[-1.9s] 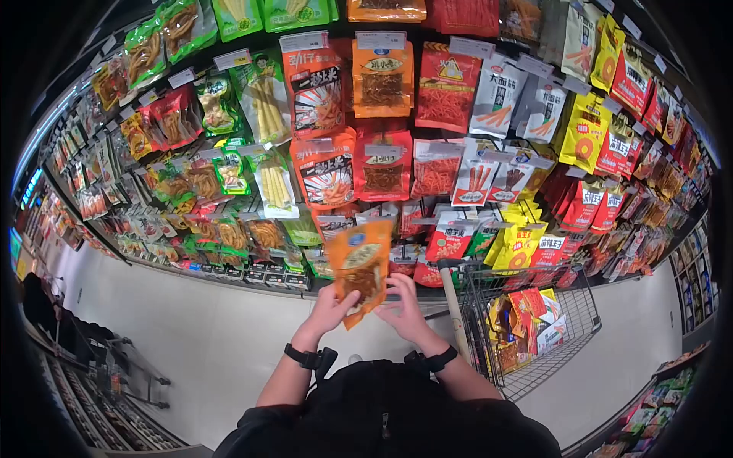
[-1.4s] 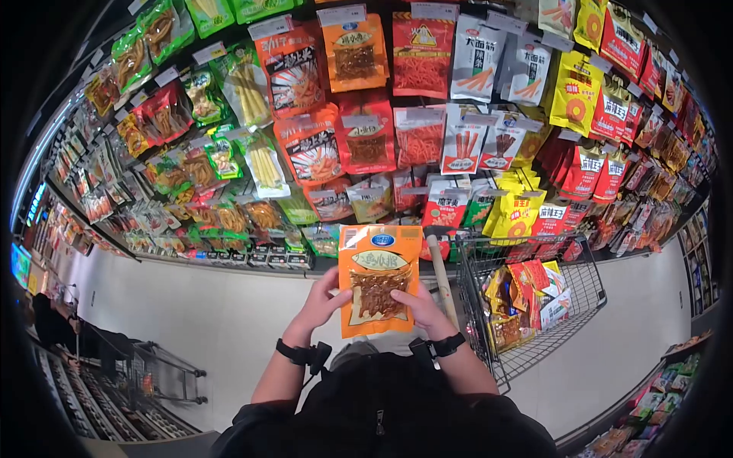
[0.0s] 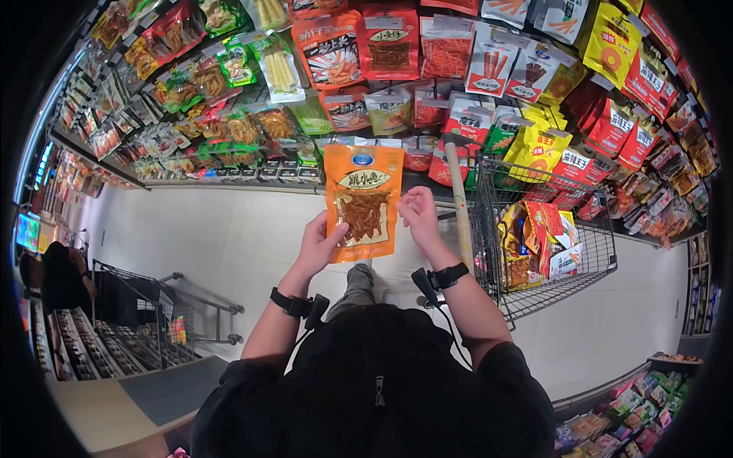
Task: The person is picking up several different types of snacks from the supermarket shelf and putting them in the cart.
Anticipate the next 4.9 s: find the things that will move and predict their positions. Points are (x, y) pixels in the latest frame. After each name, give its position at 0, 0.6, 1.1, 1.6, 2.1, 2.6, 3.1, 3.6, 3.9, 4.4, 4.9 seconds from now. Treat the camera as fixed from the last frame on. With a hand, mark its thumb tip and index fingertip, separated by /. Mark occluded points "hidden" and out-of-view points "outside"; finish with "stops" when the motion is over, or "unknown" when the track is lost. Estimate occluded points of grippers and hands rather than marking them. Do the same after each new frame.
small orange dried fish snack packet: (363, 203) (387, 200) (522, 162) hidden hidden hidden hidden hidden hidden hidden hidden
large orange and black fish snack pouch: (317, 5) (317, 5) (317, 5) (317, 5) (317, 5) (317, 5) outside (276, 3) (269, 65) (273, 102) (267, 99)
wire shopping cart: (536, 238) (536, 238) (536, 238) (536, 238) (538, 236) (520, 228) (501, 213) (482, 212) (471, 205) (453, 197) (443, 197)
left hand: (349, 227)/(352, 221) (377, 271)/(384, 236) (372, 259)/(379, 233) (366, 257)/(372, 240) (325, 225)/(328, 217) (291, 15)/(278, 6) outside (256, 17)/(264, 11) (247, 84)/(253, 74) (250, 128)/(256, 112) (244, 139)/(252, 115)
right hand: (397, 205)/(406, 193) (376, 235)/(375, 215) (503, 185)/(500, 177) (440, 202)/(442, 199) (441, 206)/(452, 205) (427, 206)/(435, 202) (401, 198)/(407, 197) (386, 195)/(392, 196) (380, 191)/(385, 188) (368, 176)/(370, 173) (265, 142)/(277, 106)

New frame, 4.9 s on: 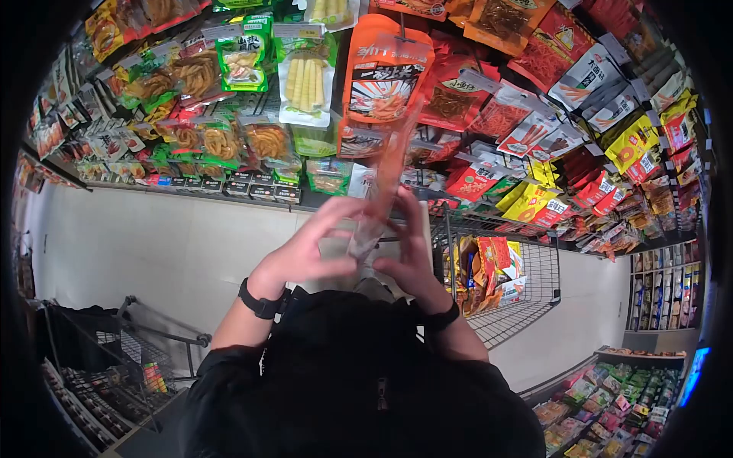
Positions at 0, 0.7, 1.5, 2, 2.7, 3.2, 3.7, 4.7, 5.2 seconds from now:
large orange and black fish snack pouch: (385, 183) (396, 204) (365, 176) (355, 203) (448, 193) (488, 274) stops
green and white bamboo shoot pouch: (333, 8) (333, 8) (333, 8) (333, 8) (333, 8) (333, 8) (333, 8) outside outside
wire shopping cart: (495, 275) (495, 275) (495, 275) (495, 275) (495, 275) (495, 275) (497, 275) (491, 242) (486, 235)
left hand: (352, 250)/(358, 205) (355, 243)/(346, 187) (359, 252)/(362, 204) (318, 235)/(325, 208) (317, 216)/(322, 192) (337, 214)/(347, 202) (299, 152)/(301, 135) outside outside
right hand: (378, 252)/(405, 203) (431, 234)/(397, 222) (360, 285)/(371, 212) (389, 245)/(386, 231) (457, 236)/(457, 230) (458, 256)/(455, 246) (413, 261)/(417, 256) (412, 259)/(402, 258) (410, 259)/(403, 259)

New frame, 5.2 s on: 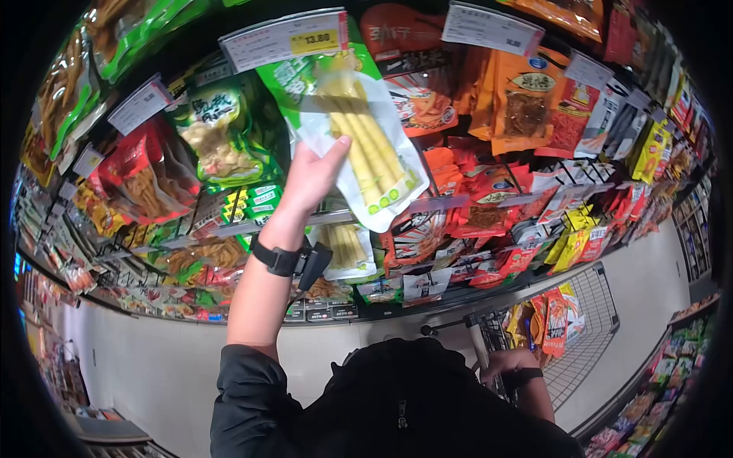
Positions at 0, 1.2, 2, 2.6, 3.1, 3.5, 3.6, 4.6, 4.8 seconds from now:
green and white bamboo shoot pouch: (349, 135) (302, 192) (276, 305) (270, 334) (277, 330) (277, 331) (279, 330) (287, 328) (293, 327)
wire shopping cart: (546, 330) (536, 348) (520, 357) (499, 360) stops
left hand: (349, 138)/(351, 129) (273, 201)/(295, 179) (257, 321)/(269, 306) (252, 344)/(259, 332) (261, 367)/(270, 350) (261, 369)/(268, 349) (263, 370)/(270, 348) (270, 367)/(277, 354) (273, 367)/(281, 350)
right hand: (485, 382)/(477, 379) (467, 375)/(472, 382) (435, 379)/(446, 380) (282, 379)/(283, 364) (279, 371)/(280, 357) unknown

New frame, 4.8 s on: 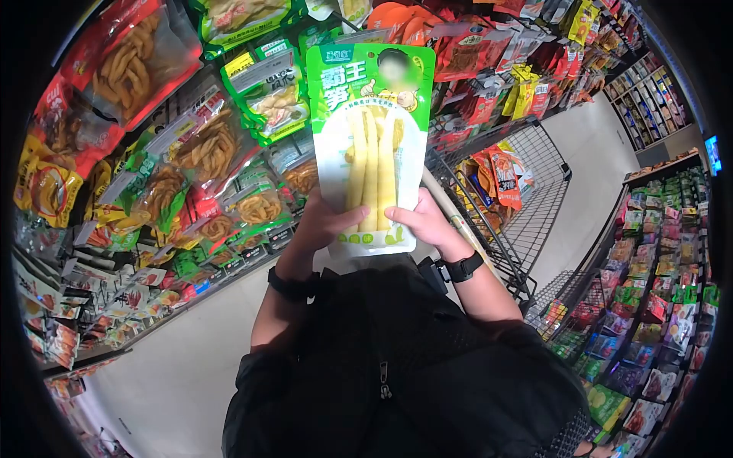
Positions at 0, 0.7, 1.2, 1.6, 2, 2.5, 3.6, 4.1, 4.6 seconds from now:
green and white bamboo shoot pouch: (370, 149) (383, 129) (395, 130) (401, 144) (394, 148) (391, 139) (537, 155) (494, 212) (494, 212)
green pickled chicken feet pouch: (244, 11) (244, 11) (244, 11) (244, 11) (244, 11) (244, 11) (244, 11) (244, 11) outside
left hand: (366, 208)/(364, 185) (399, 175)/(393, 160) (425, 169)/(419, 148) (427, 180)/(427, 159) (430, 174)/(427, 150) (429, 180)/(424, 162) (385, 174)/(384, 166) (272, 19)/(247, 8) outside/(191, 3)
right hand: (389, 211)/(376, 195) (417, 177)/(405, 161) (438, 160)/(428, 146) (450, 167)/(440, 159) (442, 179)/(432, 168) (443, 175)/(451, 146) (548, 176)/(554, 158) (508, 182)/(511, 168) (507, 188)/(508, 176)

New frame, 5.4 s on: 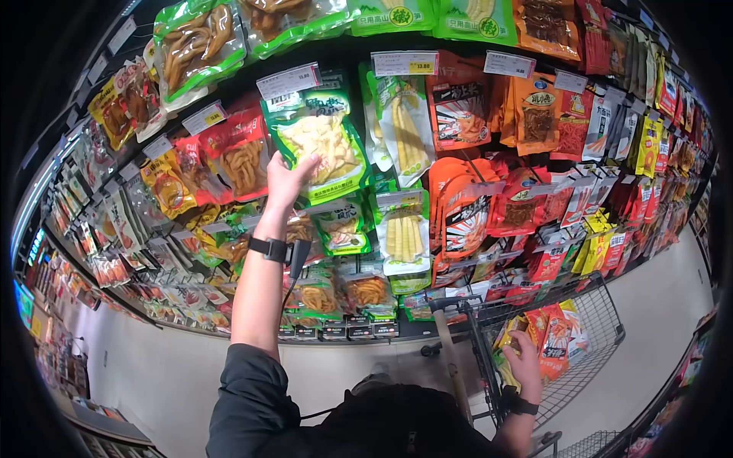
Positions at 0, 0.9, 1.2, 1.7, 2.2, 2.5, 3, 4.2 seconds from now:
green pickled chicken feet pouch: (317, 143) (422, 294) (421, 296) (458, 315) (459, 313) (467, 318) (470, 319) (464, 322)
left hand: (316, 157)/(304, 148) (407, 319)/(405, 290) (410, 325)/(410, 298) (436, 331)/(443, 305) (440, 329)/(447, 320) (448, 331)/(458, 320) (449, 334)/(462, 321) (439, 340)/(452, 322)
right hand: (506, 348)/(511, 337) (432, 331)/(428, 315) (436, 330)/(436, 313) (488, 330)/(460, 308) (484, 326)/(478, 308) (500, 331)/(491, 309) (505, 331)/(491, 311) (515, 326)/(488, 313)

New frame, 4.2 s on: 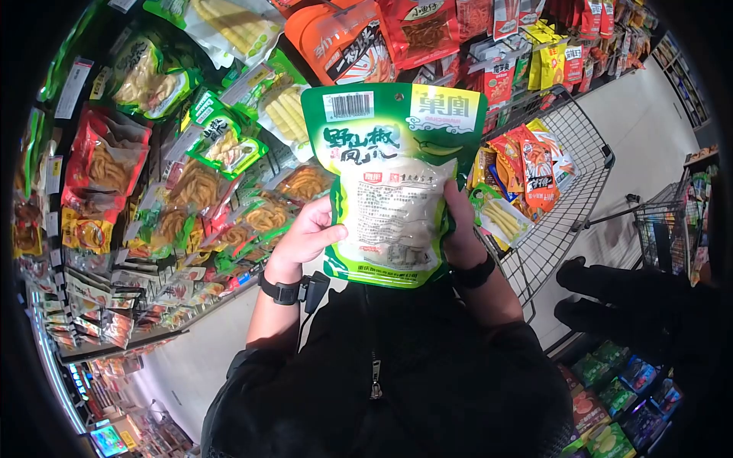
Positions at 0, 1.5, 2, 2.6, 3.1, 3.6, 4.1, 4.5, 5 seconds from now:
green pickled chicken feet pouch: (392, 185) (392, 203) (396, 204) (388, 214) (391, 218) (386, 212) (348, 203) (374, 190) (563, 155)
left hand: (346, 232)/(360, 199) (347, 254)/(364, 213) unknown
right hand: (452, 176)/(411, 166) (455, 185)/(403, 176) (459, 186)/(406, 179) (451, 193)/(401, 186) (460, 192)/(406, 185) (444, 194)/(405, 183) (371, 268)/(353, 225) (404, 233)/(399, 202) (510, 187)/(518, 179)

